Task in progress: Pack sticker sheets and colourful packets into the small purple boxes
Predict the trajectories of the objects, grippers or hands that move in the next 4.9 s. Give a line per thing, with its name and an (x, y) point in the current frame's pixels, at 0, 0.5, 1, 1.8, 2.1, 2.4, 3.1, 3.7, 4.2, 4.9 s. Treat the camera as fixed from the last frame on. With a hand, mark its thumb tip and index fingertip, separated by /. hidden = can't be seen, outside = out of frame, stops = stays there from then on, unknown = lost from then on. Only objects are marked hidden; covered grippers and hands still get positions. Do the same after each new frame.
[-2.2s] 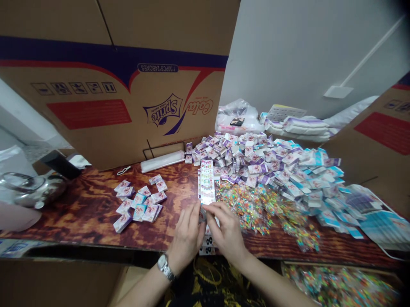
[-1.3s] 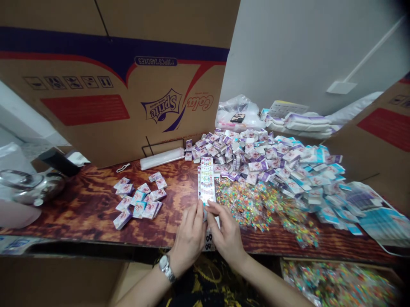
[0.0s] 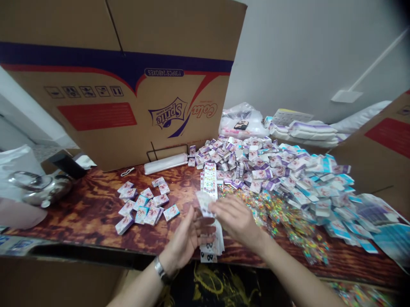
sticker sheet: (206, 205) (211, 218) (212, 222) (208, 225) (208, 222) (211, 224) (230, 176) (224, 188) (215, 204) (222, 214)
small purple box: hidden hidden hidden hidden hidden hidden (223, 174) (218, 181) (194, 214) (214, 233)
left hand: (198, 209)/(212, 213) (211, 225)/(218, 227) (218, 229)/(220, 228) (207, 218)/(212, 222) (210, 226)/(218, 222) (206, 227)/(208, 231) (206, 219)/(207, 220) (203, 201)/(208, 199) (198, 223)/(193, 204) (217, 243)/(219, 224)
right hand: (216, 216)/(206, 209) (223, 204)/(215, 198) (222, 212)/(213, 203) (210, 228)/(206, 224) (210, 225)/(205, 220) (211, 226)/(210, 229) (229, 179)/(225, 177) (227, 194)/(219, 189) (222, 214)/(213, 207) (225, 217)/(220, 214)

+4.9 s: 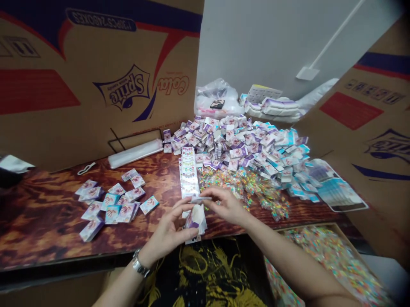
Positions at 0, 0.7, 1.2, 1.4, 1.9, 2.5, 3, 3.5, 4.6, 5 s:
sticker sheet: (201, 200) (188, 199) (187, 207) (186, 207) hidden hidden hidden hidden hidden hidden
small purple box: (193, 220) (185, 211) (189, 217) (187, 217) (180, 210) (183, 210) (187, 209) (182, 210) stops
colourful packet: hidden (222, 203) (199, 202) (197, 200) (190, 202) (189, 205) (189, 205) hidden hidden hidden
left hand: (197, 228)/(199, 209) (187, 221)/(187, 204) (191, 228)/(192, 209) (188, 225)/(188, 204) (179, 215)/(179, 198) (181, 216)/(185, 197) (182, 216)/(188, 197) (181, 215)/(184, 198) (180, 216)/(179, 198) (179, 215)/(179, 196)
right hand: (204, 201)/(200, 199) (224, 204)/(220, 202) (198, 204)/(197, 205) (199, 200)/(198, 193) (197, 201)/(192, 197) (191, 203)/(190, 196) (193, 204)/(189, 201) (192, 211)/(184, 207) (188, 205)/(183, 202) (189, 213)/(180, 199)

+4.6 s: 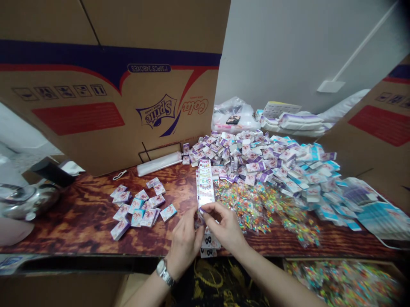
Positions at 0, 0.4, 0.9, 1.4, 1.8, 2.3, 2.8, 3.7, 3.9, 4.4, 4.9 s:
small purple box: (201, 217) (201, 215) (150, 193) stops
sticker sheet: (206, 182) (206, 182) (206, 182) (206, 194) (200, 201) (204, 220) (198, 216) (204, 221) (204, 219) (231, 182) (261, 167)
left hand: (198, 225)/(198, 207) (197, 224)/(198, 204) (168, 204)/(164, 189) (214, 239)/(214, 222) (191, 201)/(208, 205) (210, 226)/(214, 223) (189, 207)/(208, 207) (203, 224)/(204, 218) (203, 224)/(202, 220) (206, 215)/(206, 209) (209, 220)/(210, 219)
right hand: (206, 214)/(201, 211) (207, 222)/(199, 206) (209, 195)/(207, 182) (208, 194)/(205, 188) (216, 218)/(205, 214) (217, 202)/(209, 197) (210, 232)/(197, 224) (207, 223)/(205, 221) (210, 221)/(211, 226) (232, 187)/(231, 189) (258, 166)/(257, 167)

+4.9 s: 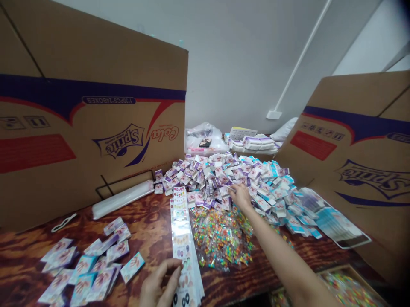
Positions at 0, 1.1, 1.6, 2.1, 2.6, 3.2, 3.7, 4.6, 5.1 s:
sticker sheet: (232, 190) (220, 221) (215, 225) (209, 230) (202, 235) (191, 253) (181, 278) (174, 287) hidden
small purple box: (231, 185) (165, 282) (168, 284) (177, 285) (183, 282) outside outside outside (179, 306)
colourful packet: hidden hidden (213, 235) (211, 233) (202, 246) (195, 262) (191, 264) (183, 267) (184, 269)
left hand: (181, 272)/(183, 269) (168, 296)/(169, 267) (170, 293)/(174, 269) (185, 300)/(183, 270) (188, 305)/(193, 267) outside/(187, 283) outside/(193, 290) outside/(187, 290) outside/(188, 285)
right hand: (230, 189)/(229, 190) (224, 225)/(221, 222) (212, 236)/(209, 236) (211, 234)/(208, 235) (205, 238)/(202, 238) (193, 257)/(187, 253) (185, 274)/(182, 276) (188, 262)/(185, 252) (189, 263)/(187, 260)

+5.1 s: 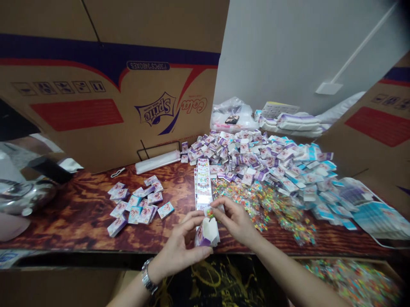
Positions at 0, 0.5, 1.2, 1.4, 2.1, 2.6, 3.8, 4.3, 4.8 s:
small purple box: (206, 233) (205, 231) (193, 216) (196, 214) (200, 215) (203, 215) (196, 215) stops
left hand: (211, 251)/(213, 223) (211, 244)/(212, 220) (194, 219)/(195, 200) (191, 219)/(199, 202) (193, 221)/(200, 203) (195, 223)/(204, 206) (194, 222)/(199, 208) (195, 223)/(193, 203) (193, 222)/(190, 199)
right hand: (214, 210)/(212, 208) (210, 210)/(210, 202) (207, 207)/(210, 209) (205, 209)/(208, 212) (203, 213)/(202, 207) (204, 212)/(203, 204) (202, 214)/(197, 210) (201, 212)/(196, 211) (202, 228)/(196, 210)

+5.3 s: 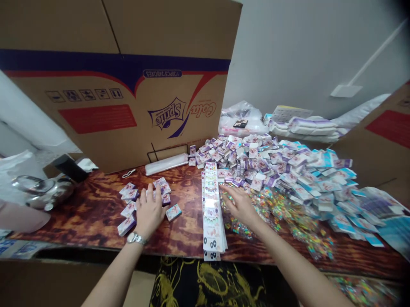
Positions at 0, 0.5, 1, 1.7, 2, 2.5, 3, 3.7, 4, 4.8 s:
sticker sheet: (211, 194) (211, 196) (211, 196) (210, 203) (205, 244) (213, 222) (208, 223) (214, 227) (214, 228) (216, 224)
left hand: (168, 202)/(164, 187) (221, 247)/(223, 229) (221, 247)/(223, 230) (201, 215)/(216, 224) (201, 207)/(217, 215) (219, 230)/(225, 237) (197, 212)/(220, 216) (215, 229)/(222, 221) (214, 232)/(219, 224) (219, 228)/(217, 228)
right hand: (224, 197)/(219, 186) (212, 203)/(211, 189) (212, 201)/(210, 188) (222, 200)/(218, 197) (225, 278)/(214, 276) (222, 204)/(215, 199) (215, 239)/(205, 230) (215, 229)/(214, 225) (215, 229)/(216, 227) (219, 223)/(218, 228)

